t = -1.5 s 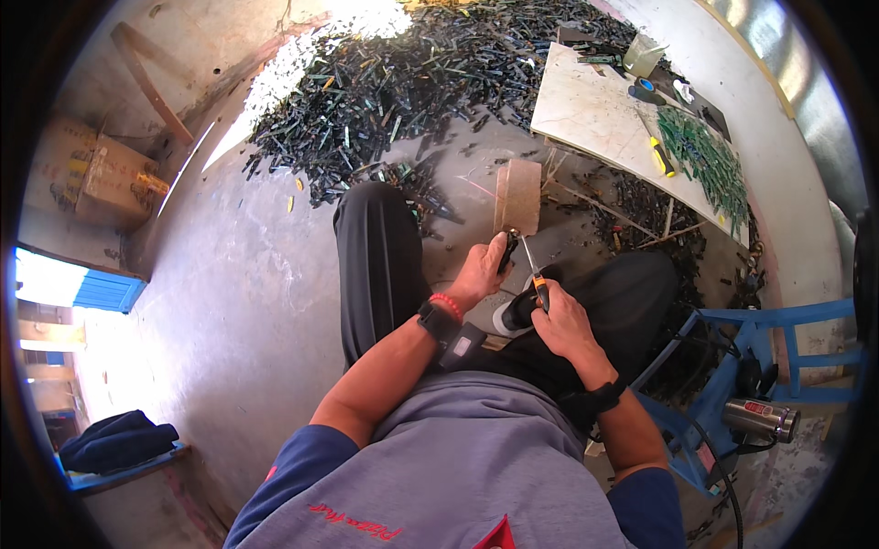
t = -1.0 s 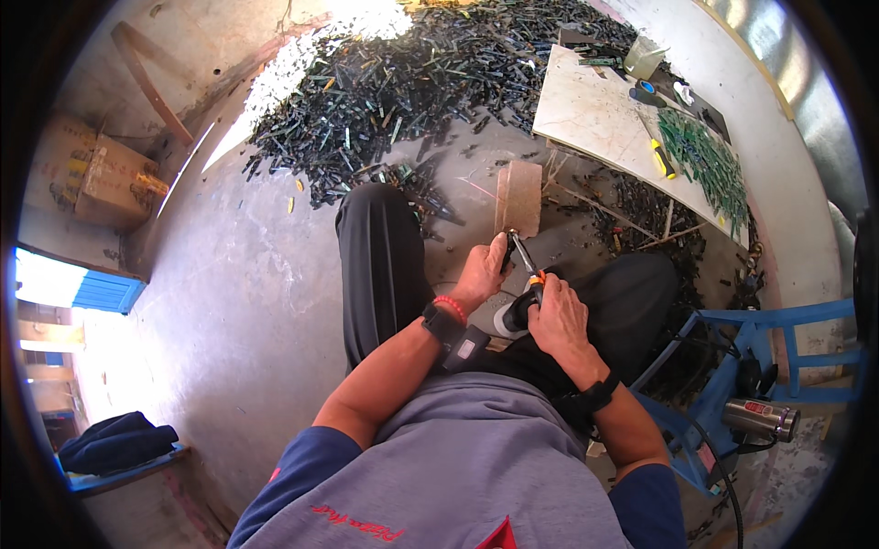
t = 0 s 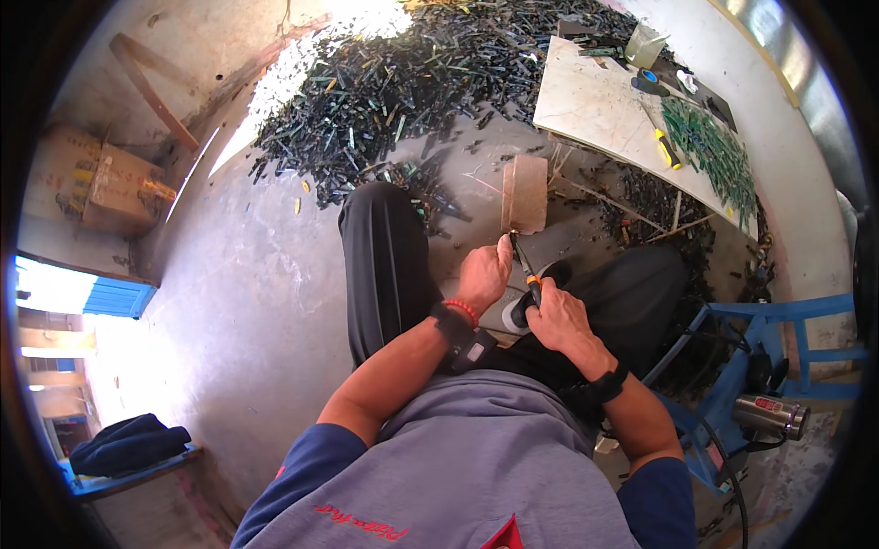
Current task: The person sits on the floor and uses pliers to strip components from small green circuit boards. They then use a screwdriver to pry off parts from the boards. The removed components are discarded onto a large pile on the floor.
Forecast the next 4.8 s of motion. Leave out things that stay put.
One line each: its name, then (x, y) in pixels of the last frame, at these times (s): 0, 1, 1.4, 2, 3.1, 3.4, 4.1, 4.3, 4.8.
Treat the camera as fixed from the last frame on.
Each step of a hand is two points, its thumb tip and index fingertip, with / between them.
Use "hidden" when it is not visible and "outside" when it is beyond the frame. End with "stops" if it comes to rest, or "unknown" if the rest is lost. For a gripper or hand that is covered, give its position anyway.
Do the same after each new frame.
right hand: (537, 306)/(546, 294) (537, 304)/(549, 291) (536, 306)/(548, 295) (534, 305)/(545, 295) (533, 305)/(534, 289) (534, 304)/(541, 286) (531, 307)/(540, 294) (525, 309)/(523, 301) (531, 302)/(533, 292)

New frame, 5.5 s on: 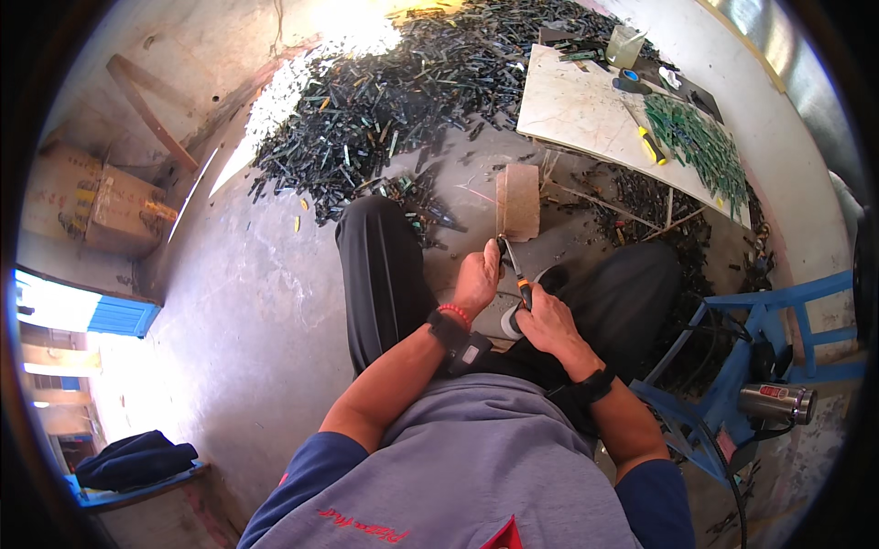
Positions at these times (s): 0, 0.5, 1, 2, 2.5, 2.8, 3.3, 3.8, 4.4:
left hand: (492, 239)/(493, 278) (495, 246)/(492, 274) (494, 245)/(489, 276) (490, 237)/(494, 271) (493, 234)/(494, 266) (501, 251)/(495, 258) (499, 272)/(495, 251) (502, 270)/(496, 253) (500, 249)/(496, 263)
right hand: (524, 310)/(532, 299) (524, 313)/(534, 300) (520, 313)/(523, 304) (546, 312)/(547, 289) (535, 315)/(510, 305) (531, 313)/(504, 303) (534, 310)/(509, 303) (543, 311)/(516, 306) (546, 308)/(519, 306)

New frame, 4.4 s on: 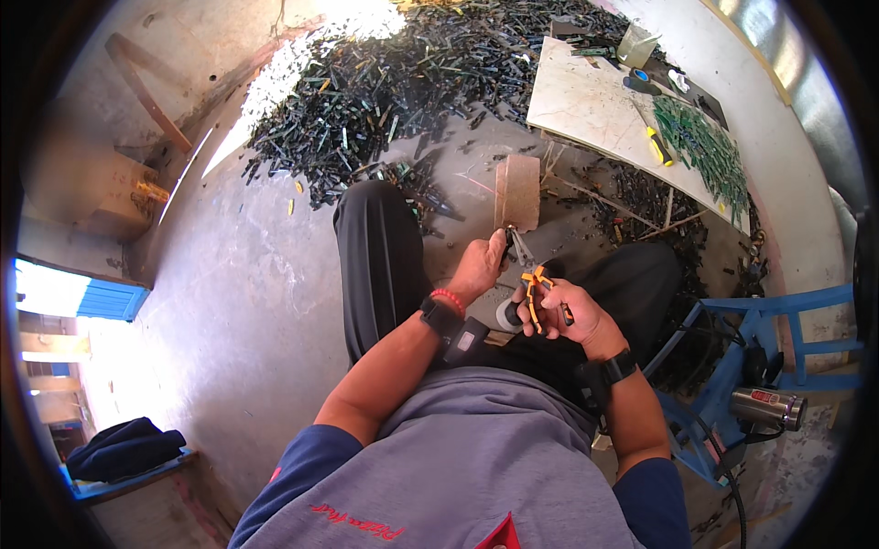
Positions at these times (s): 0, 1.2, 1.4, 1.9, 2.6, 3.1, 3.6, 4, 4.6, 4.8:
left hand: (501, 240)/(496, 255) (494, 227)/(498, 264) (497, 229)/(500, 265) (502, 229)/(501, 265) (501, 230)/(502, 270) (502, 234)/(498, 272) (514, 259)/(505, 269) (515, 276)/(510, 257) (503, 229)/(501, 270) (503, 230)/(501, 269)

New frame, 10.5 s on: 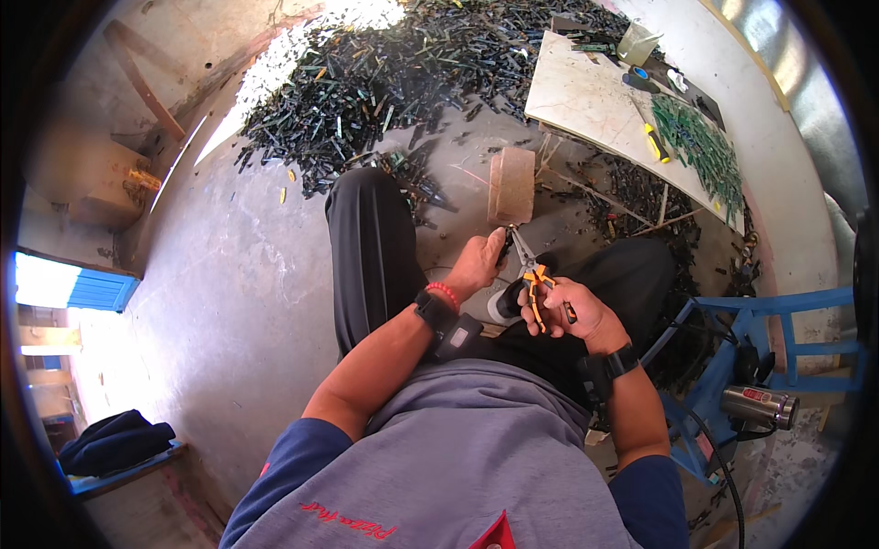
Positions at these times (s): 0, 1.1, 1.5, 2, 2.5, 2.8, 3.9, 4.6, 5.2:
left hand: (503, 228)/(497, 263) (494, 222)/(494, 259) (500, 264)/(495, 244) (502, 252)/(496, 254) (504, 255)/(497, 246) (507, 241)/(497, 257) (503, 231)/(496, 263) (501, 261)/(493, 249) (503, 230)/(500, 266)

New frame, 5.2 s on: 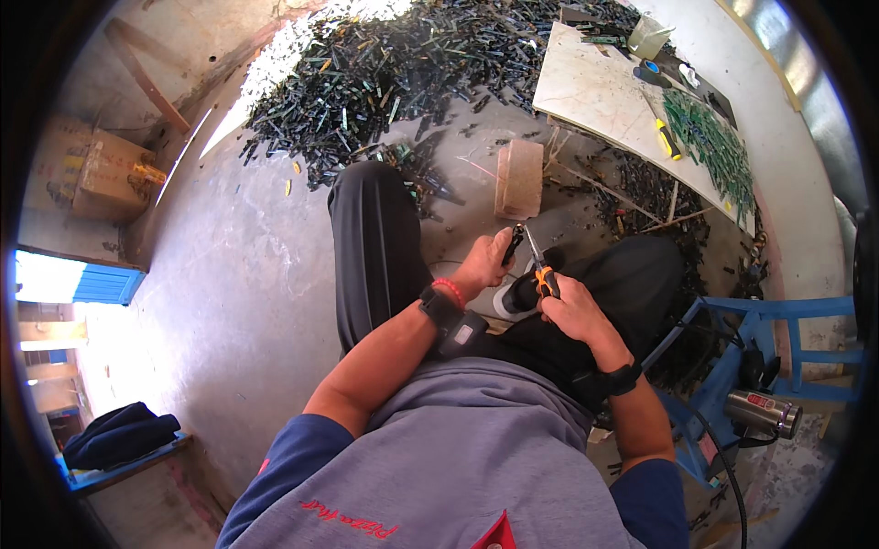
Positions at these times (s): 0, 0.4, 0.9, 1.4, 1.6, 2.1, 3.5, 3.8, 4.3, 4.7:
orange and black needle-nose pliers: (544, 273) (537, 273) (534, 268) (526, 269) (523, 272) (538, 265) (521, 267) (523, 267) stops
small black plastic-cased circuit board: (512, 244) (511, 244) (506, 238) (504, 233) (505, 236) (500, 227) (505, 233) stops
left hand: (508, 226)/(505, 262) (510, 254)/(502, 248) (502, 230)/(496, 260) (497, 222)/(493, 260) (501, 220)/(501, 250) (497, 214)/(498, 247) (502, 225)/(512, 239) (503, 254)/(507, 227) (503, 218)/(511, 252) (503, 217)/(506, 257)
right hand: (547, 299)/(547, 296) (538, 300)/(548, 294) (538, 295)/(549, 284) (530, 293)/(537, 282) (524, 301)/(515, 291) (541, 298)/(521, 283) (536, 298)/(501, 284) (540, 301)/(501, 285) (540, 297)/(504, 282) (547, 298)/(513, 284)

